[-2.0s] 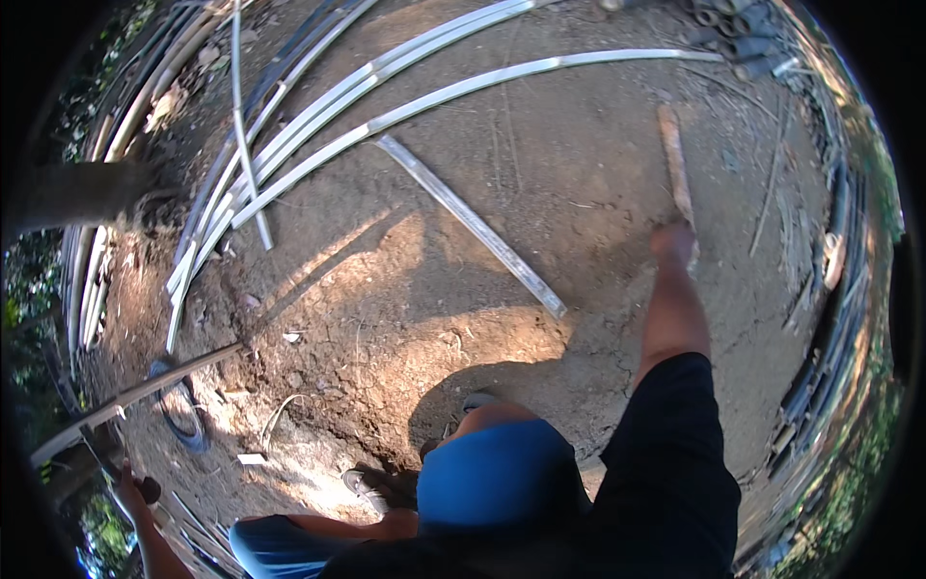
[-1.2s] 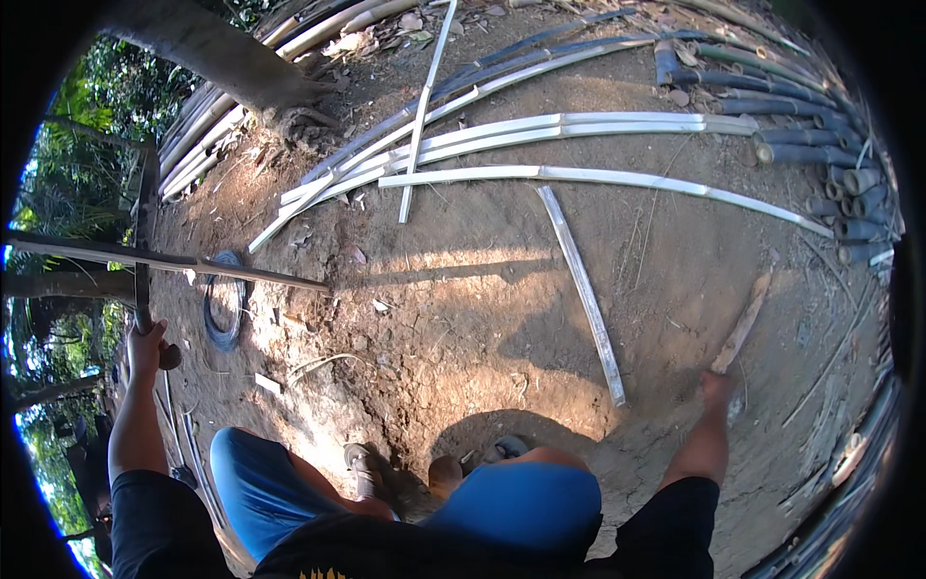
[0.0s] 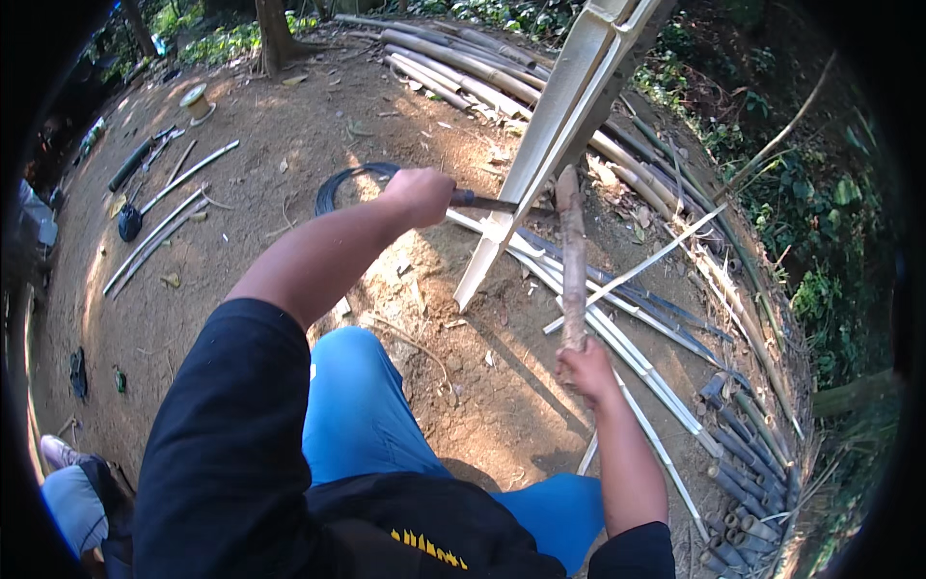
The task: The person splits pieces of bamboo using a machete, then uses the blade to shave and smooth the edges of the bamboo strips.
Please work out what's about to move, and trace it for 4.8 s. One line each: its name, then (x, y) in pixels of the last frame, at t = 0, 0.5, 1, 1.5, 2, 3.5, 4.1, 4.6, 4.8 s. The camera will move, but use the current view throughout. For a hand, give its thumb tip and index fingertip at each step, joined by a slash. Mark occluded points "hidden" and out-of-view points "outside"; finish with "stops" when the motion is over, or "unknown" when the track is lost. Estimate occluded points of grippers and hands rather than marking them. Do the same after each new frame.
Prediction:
machete with dark wooden handle: (492, 204) (484, 212) (492, 239) (497, 251) (502, 272) (531, 308) (565, 314) (549, 362) (574, 336)
thick wooden club: (573, 268) (881, 400) (688, 274) (584, 372) (587, 408) stops
wide bamboo slat: (543, 145) (540, 150) (568, 152) (569, 146) (576, 149) (672, 224) (676, 215) (571, 162) (551, 139)
narrow bamboo strip: (567, 138) (573, 148) (612, 155) (606, 159) (604, 165) (704, 231) (668, 285) (639, 349) (639, 349)
left hand: (433, 205)/(439, 206) (431, 218)/(439, 217) (440, 249)/(446, 246) (473, 289)/(459, 272) (578, 172)/(554, 126) (699, 232)/(680, 223) (702, 225)/(678, 229) (619, 107)/(615, 134) (588, 87)/(584, 112)
right hand: (552, 355)/(555, 349) (832, 315)/(838, 315) (640, 361)/(647, 353) (533, 341)/(557, 333) (465, 303)/(465, 302) (508, 336)/(512, 338) (555, 366)/(560, 364) (516, 388)/(526, 392) (534, 365)/(541, 373)

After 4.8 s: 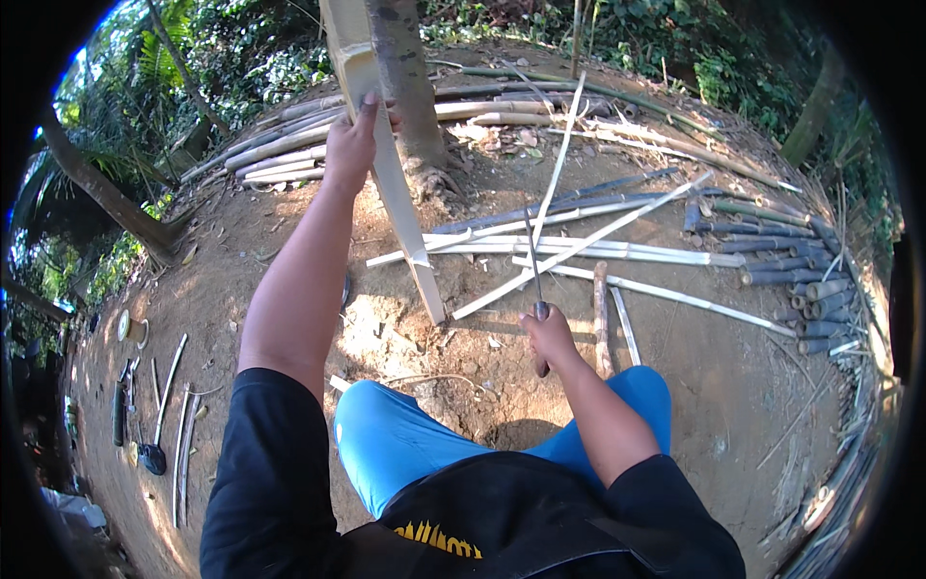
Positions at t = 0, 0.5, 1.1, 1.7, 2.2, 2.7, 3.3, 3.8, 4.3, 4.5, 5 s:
machete with dark wooden handle: (534, 271) outside outside (695, 30) hidden hidden hidden hidden hidden hidden hidden
wide bamboo slat: (383, 152) (373, 18) outside hidden hidden hidden hidden hidden hidden hidden hidden
left hand: (374, 95)/(391, 111) (393, 163)/(386, 175) unknown
right hand: (521, 316)/(534, 318) (387, 8)/(431, 4) (276, 33)/(350, 20) (535, 67)/(623, 37) unknown

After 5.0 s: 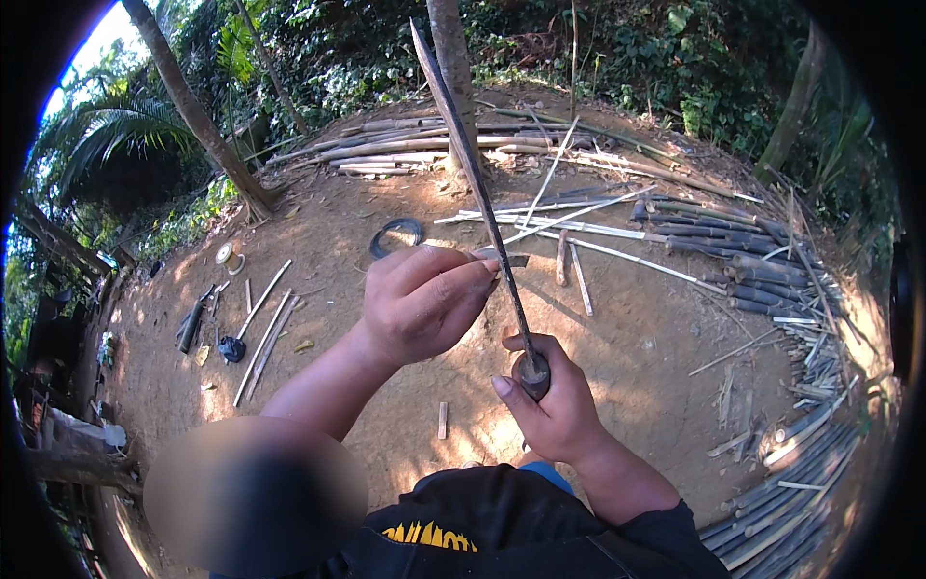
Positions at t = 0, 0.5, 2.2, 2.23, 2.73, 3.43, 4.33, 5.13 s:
machete with dark wooden handle: (489, 217) (487, 218) (525, 216) (526, 215) (558, 198) (609, 210) (607, 179) (601, 163)
wide bamboo slat: (503, 262) (515, 262) (516, 264) (514, 264) (534, 250) (555, 229) (553, 203) (557, 201)
left hand: (486, 283)/(485, 265) (492, 276)/(500, 269) (443, 174)/(468, 141) (430, 126)/(462, 90) (718, 186)/(729, 95) (717, 159)/(744, 71) (686, 128)/(697, 71) (703, 108)/(718, 54)
right hand: (495, 382)/(514, 349) (505, 382)/(522, 347) (529, 375)/(544, 347) (529, 374)/(544, 347) (556, 358)/(561, 344) (595, 317)/(601, 307) (618, 283)/(625, 270) (611, 290)/(619, 280)

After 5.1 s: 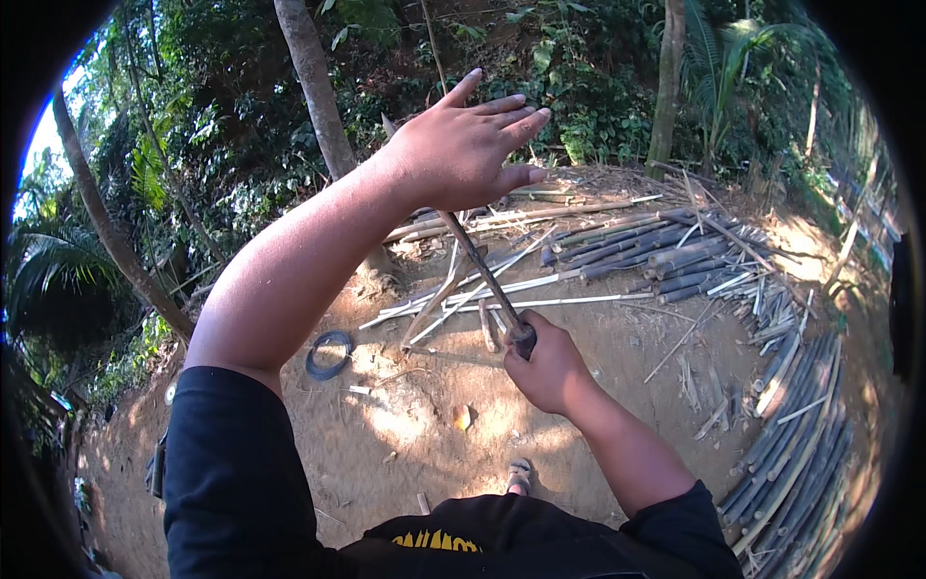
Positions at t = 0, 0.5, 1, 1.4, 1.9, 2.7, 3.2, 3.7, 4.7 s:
machete with dark wooden handle: (469, 249) (467, 255) (496, 238) (491, 240) (488, 248) (525, 177) (500, 178) (513, 178) (452, 176)
wide bamboo slat: (440, 295) (441, 286) (462, 267) (464, 270) (480, 254) (510, 185) (492, 169) (504, 171) (456, 149)
left hand: (535, 169)/(542, 107) (531, 162)/(535, 93) (540, 162)/(545, 108) (531, 161)/(539, 120) (465, 219)/(472, 202) (491, 154)/(487, 149) (487, 143)/(483, 136) (480, 157)/(476, 147) (477, 93)/(463, 97)
right hand: (509, 354)/(515, 342) (498, 363)/(502, 352) (525, 318)/(534, 297) (521, 333)/(523, 324) (522, 307)/(526, 304) (560, 219)/(560, 212) (521, 220)/(521, 219) (538, 212)/(537, 211) (449, 210)/(453, 211)

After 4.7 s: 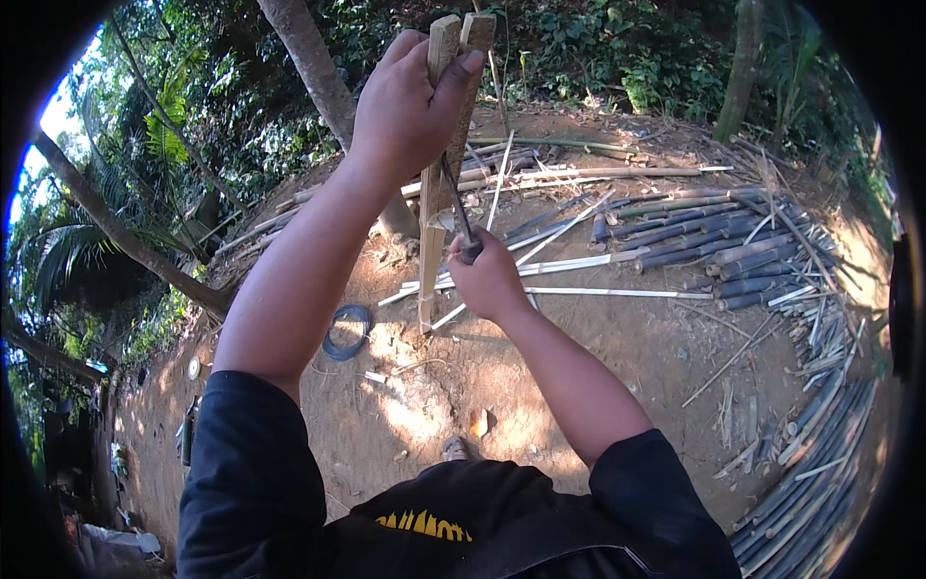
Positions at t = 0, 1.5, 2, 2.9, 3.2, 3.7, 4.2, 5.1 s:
machete with dark wooden handle: (456, 200) (433, 235) (425, 295) (425, 263) (426, 259) (434, 242) (417, 242) (420, 230)
wide bamboo slat: (435, 195) (386, 203) (364, 186) (386, 156) (465, 168) (447, 199) (396, 192) (403, 183)
left hand: (479, 60)/(453, 66) (416, 34)/(414, 38) (374, 20)/(368, 28) (383, 12)/(383, 12) (398, 216)/(406, 194) (406, 225)/(404, 220) (395, 206)/(400, 173) (408, 157)/(404, 160)
right hand: (446, 265)/(455, 262) (440, 281)/(450, 272) (421, 313)/(427, 320) (439, 305)/(446, 300) (448, 300)/(453, 298) (463, 279)/(468, 275) (431, 271)/(437, 267) (475, 219)/(439, 230)

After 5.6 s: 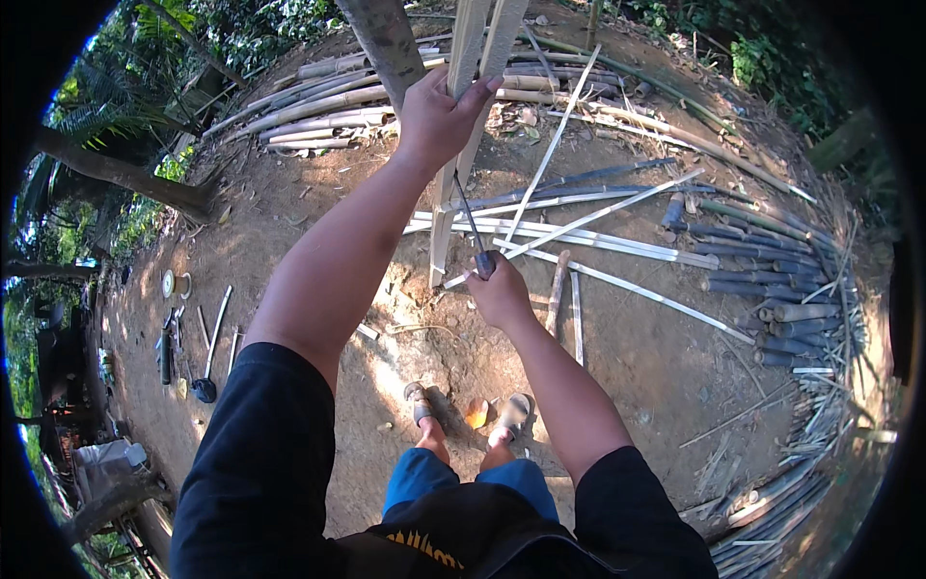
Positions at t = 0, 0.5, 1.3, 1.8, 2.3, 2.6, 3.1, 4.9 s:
machete with dark wooden handle: (470, 220) (499, 219) (435, 270) (449, 299) (481, 300) (484, 282) (446, 270) (421, 272)
wide bamboo slat: (460, 123) (498, 116) (431, 155) (537, 168) (603, 197) (574, 173) (470, 197) hidden
left hand: (497, 83)/(480, 82) (534, 95)/(521, 92) (473, 122)/(470, 115) (545, 185)/(542, 174) (605, 214)/(596, 209) (602, 173)/(587, 164) (538, 131)/(536, 122) unknown
right hand: (469, 276)/(482, 267) (507, 270)/(520, 261) (415, 299)/(422, 302) (438, 306)/(434, 309) (478, 324)/(484, 319) (487, 313)/(491, 309) (424, 301)/(434, 302) (412, 297)/(424, 297)

